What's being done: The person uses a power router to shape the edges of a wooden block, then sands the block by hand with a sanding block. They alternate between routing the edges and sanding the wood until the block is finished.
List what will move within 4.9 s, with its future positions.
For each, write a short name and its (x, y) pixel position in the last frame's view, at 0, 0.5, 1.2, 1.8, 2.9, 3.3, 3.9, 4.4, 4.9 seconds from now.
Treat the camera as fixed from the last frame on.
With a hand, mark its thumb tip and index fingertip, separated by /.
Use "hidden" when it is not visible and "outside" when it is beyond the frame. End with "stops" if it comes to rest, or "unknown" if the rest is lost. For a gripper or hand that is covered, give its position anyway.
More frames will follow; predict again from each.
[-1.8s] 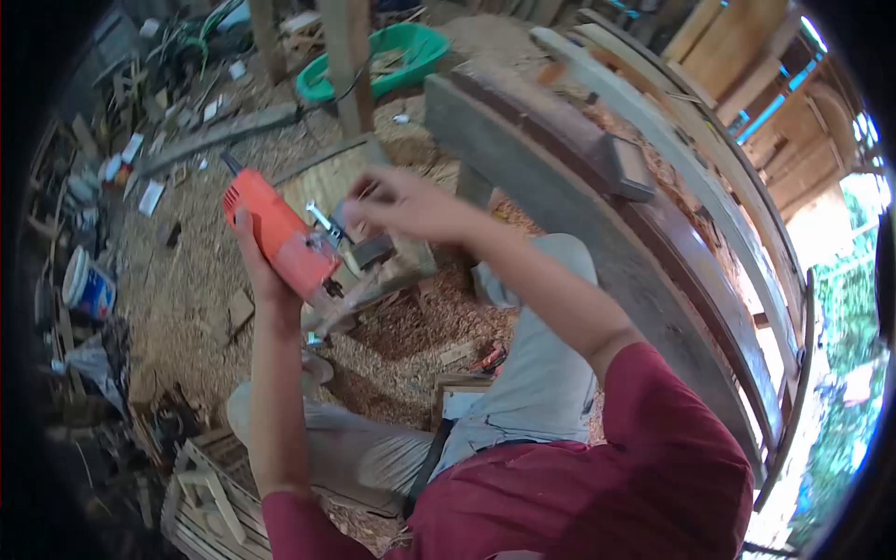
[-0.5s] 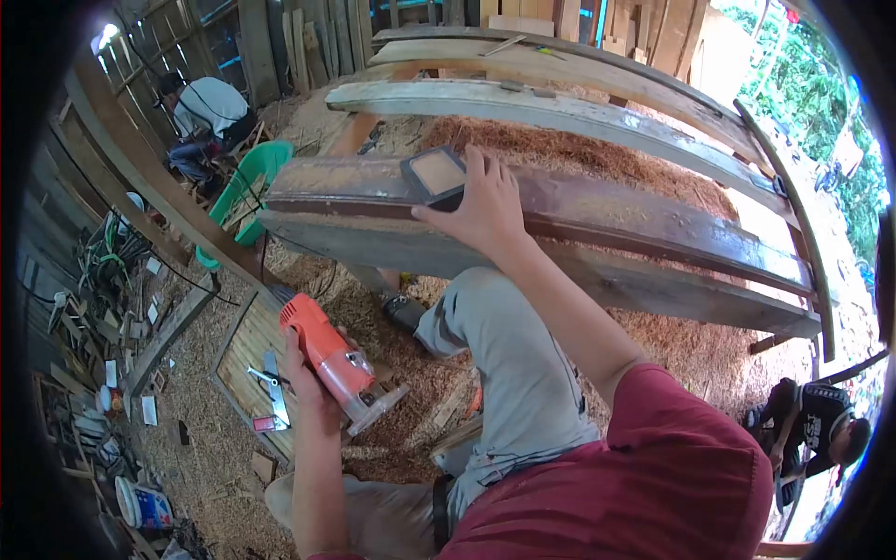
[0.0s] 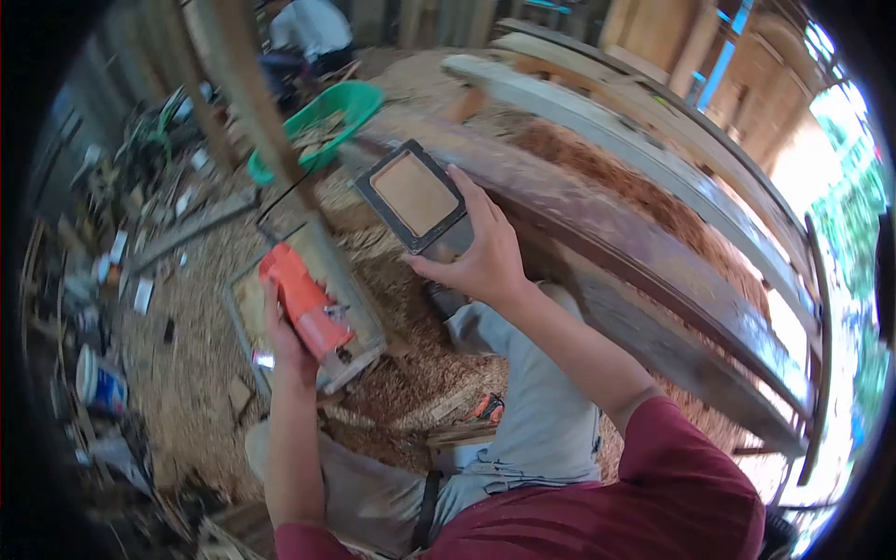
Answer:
orange power router: (308, 308) (238, 336) (213, 342) (214, 343) (240, 348) (236, 351) (235, 348) (244, 332) (369, 292)
dark wooden block with pale recess: (414, 197) (254, 276) (223, 288) (229, 293) (254, 282) (255, 277) (256, 278) (466, 187) (577, 191)
left hand: (267, 279)/(300, 268) (194, 318)/(229, 295) (172, 325)/(194, 305) (174, 329)/(201, 308) (208, 320)/(225, 320) (202, 323)/(221, 323) (198, 323)/(216, 315) (210, 308)/(242, 295) (332, 225)/(365, 228)
right hand: (415, 258)/(458, 169) (278, 327)/(276, 245) (247, 330)/(246, 269) (255, 333)/(250, 266) (279, 280)/(276, 250) (285, 278)/(277, 251) (285, 275)/(278, 247) (507, 196)/(493, 179) (595, 201)/(595, 189)

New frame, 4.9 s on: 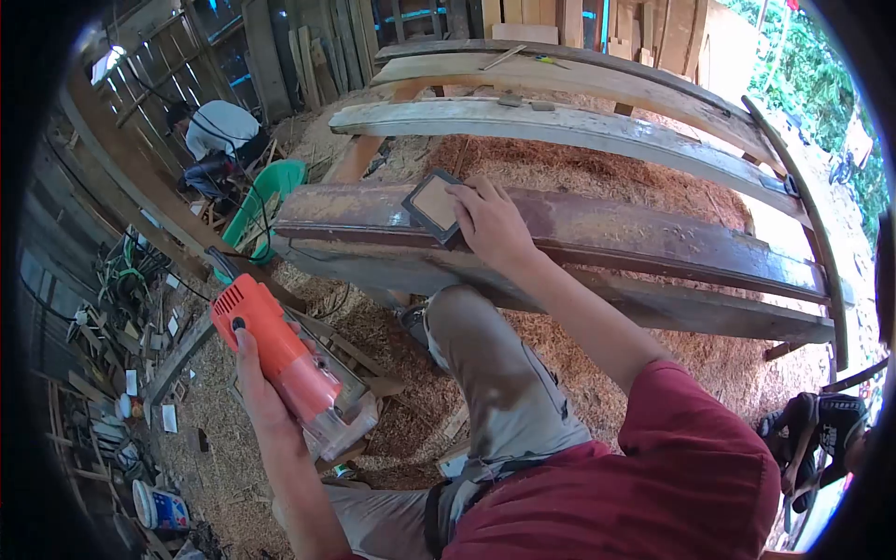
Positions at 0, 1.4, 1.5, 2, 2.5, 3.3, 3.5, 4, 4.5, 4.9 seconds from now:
orange power router: (283, 361) (414, 476) (416, 464) (374, 371) (345, 243) (459, 290) (547, 274) (664, 276) (620, 183) (660, 169)
dark wooden block with pale recess: (440, 206) (446, 211) (446, 211) (446, 211) (446, 211) (446, 211) (446, 211) (446, 211) (446, 211) (484, 208)
left hand: (237, 329)/(269, 317) (289, 538)/(313, 415) (286, 503)/(325, 404) (262, 351)/(316, 297) (306, 202)/(299, 154) (516, 207)/(395, 55) (731, 294)/outside (788, 328)/(713, 92) (430, 243)/(409, 198) (490, 244)/(471, 165)
right hand: (457, 207)/(456, 195) (466, 493)/(430, 427) (469, 487)/(440, 422) (407, 421)/(391, 354) (379, 325)/(362, 250) (440, 371)/(426, 268) (474, 362)/(470, 240) (570, 329)/(589, 252) (569, 225)/(586, 163) (622, 183)/(630, 150)

